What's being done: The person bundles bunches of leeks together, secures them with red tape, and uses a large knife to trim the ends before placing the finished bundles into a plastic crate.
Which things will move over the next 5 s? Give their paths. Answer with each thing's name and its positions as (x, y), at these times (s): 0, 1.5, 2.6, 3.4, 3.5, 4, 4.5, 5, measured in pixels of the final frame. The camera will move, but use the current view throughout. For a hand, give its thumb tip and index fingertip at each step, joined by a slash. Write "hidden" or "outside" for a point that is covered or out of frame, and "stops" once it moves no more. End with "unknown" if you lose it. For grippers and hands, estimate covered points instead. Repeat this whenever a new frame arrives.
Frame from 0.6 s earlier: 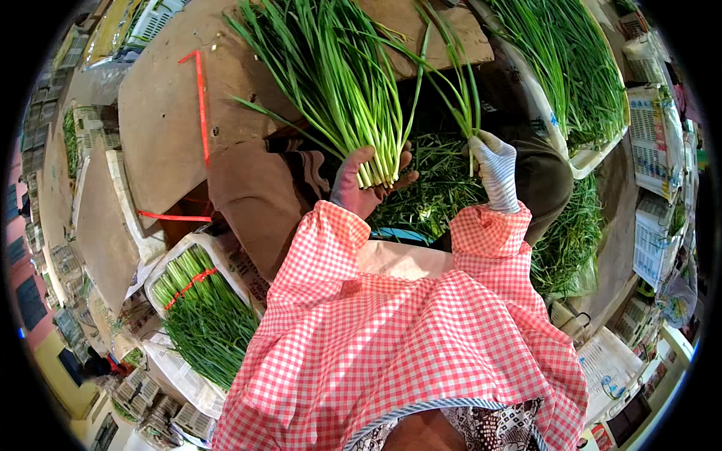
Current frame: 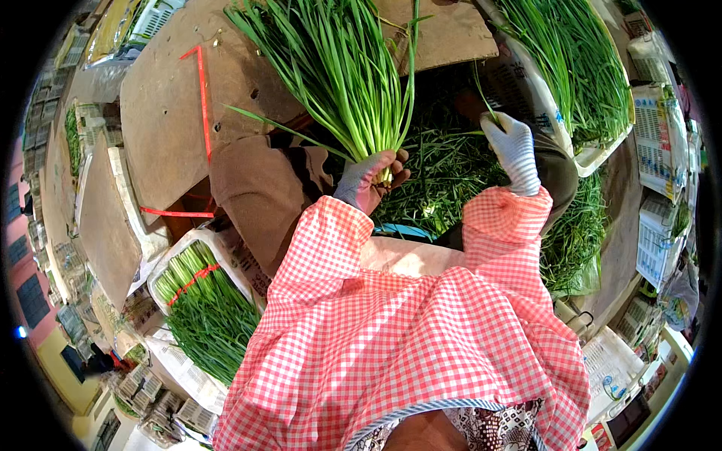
bunch of green leeks: (344, 77) (332, 83) (335, 84) (333, 89) (335, 88) (330, 86) (334, 87) (345, 83)
left hand: (384, 155)/(393, 151) (363, 150)/(390, 140) (372, 143)/(388, 133) (371, 161)/(394, 145) (371, 161)/(395, 142) (358, 159)/(387, 142) (359, 156)/(382, 149) (367, 148)/(392, 141)
right hand: (477, 124)/(481, 119) (387, 131)/(381, 114) (570, 109)/(563, 89) (399, 138)/(397, 131) (403, 135)/(401, 128) (393, 147)/(381, 125) (399, 180)/(398, 172) (414, 169)/(422, 160)

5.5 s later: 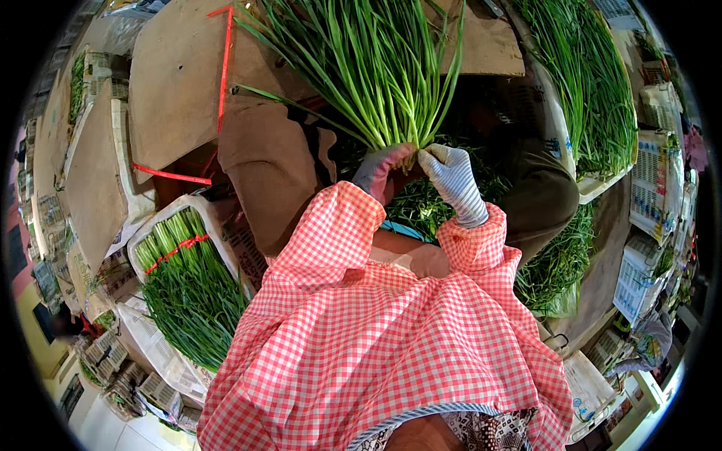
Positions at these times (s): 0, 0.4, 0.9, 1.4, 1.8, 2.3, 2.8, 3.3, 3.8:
bunch of green leeks: (375, 70) (380, 69) (376, 68) (370, 62) (376, 65) (370, 54) (398, 39) (440, 16) outside
red tape strip: (224, 63) (224, 63) (224, 63) (224, 63) (224, 63) (224, 63) (224, 63) (224, 63) (270, 19)
left hand: (399, 149)/(414, 144) (402, 149)/(420, 142) (397, 150)/(415, 142) (387, 150)/(409, 142) (406, 137)/(421, 140) (417, 146)/(417, 140) (435, 186)/(410, 130) (243, 90)/(219, 71) (269, 76)/(259, 48)
right hand: (422, 154)/(423, 161) (418, 152)/(423, 143) (418, 134)/(429, 124) (399, 163)/(403, 155) (566, 140)/(564, 133) (404, 137)/(423, 98) (424, 122)/(420, 108) (462, 101)/(454, 86) outside

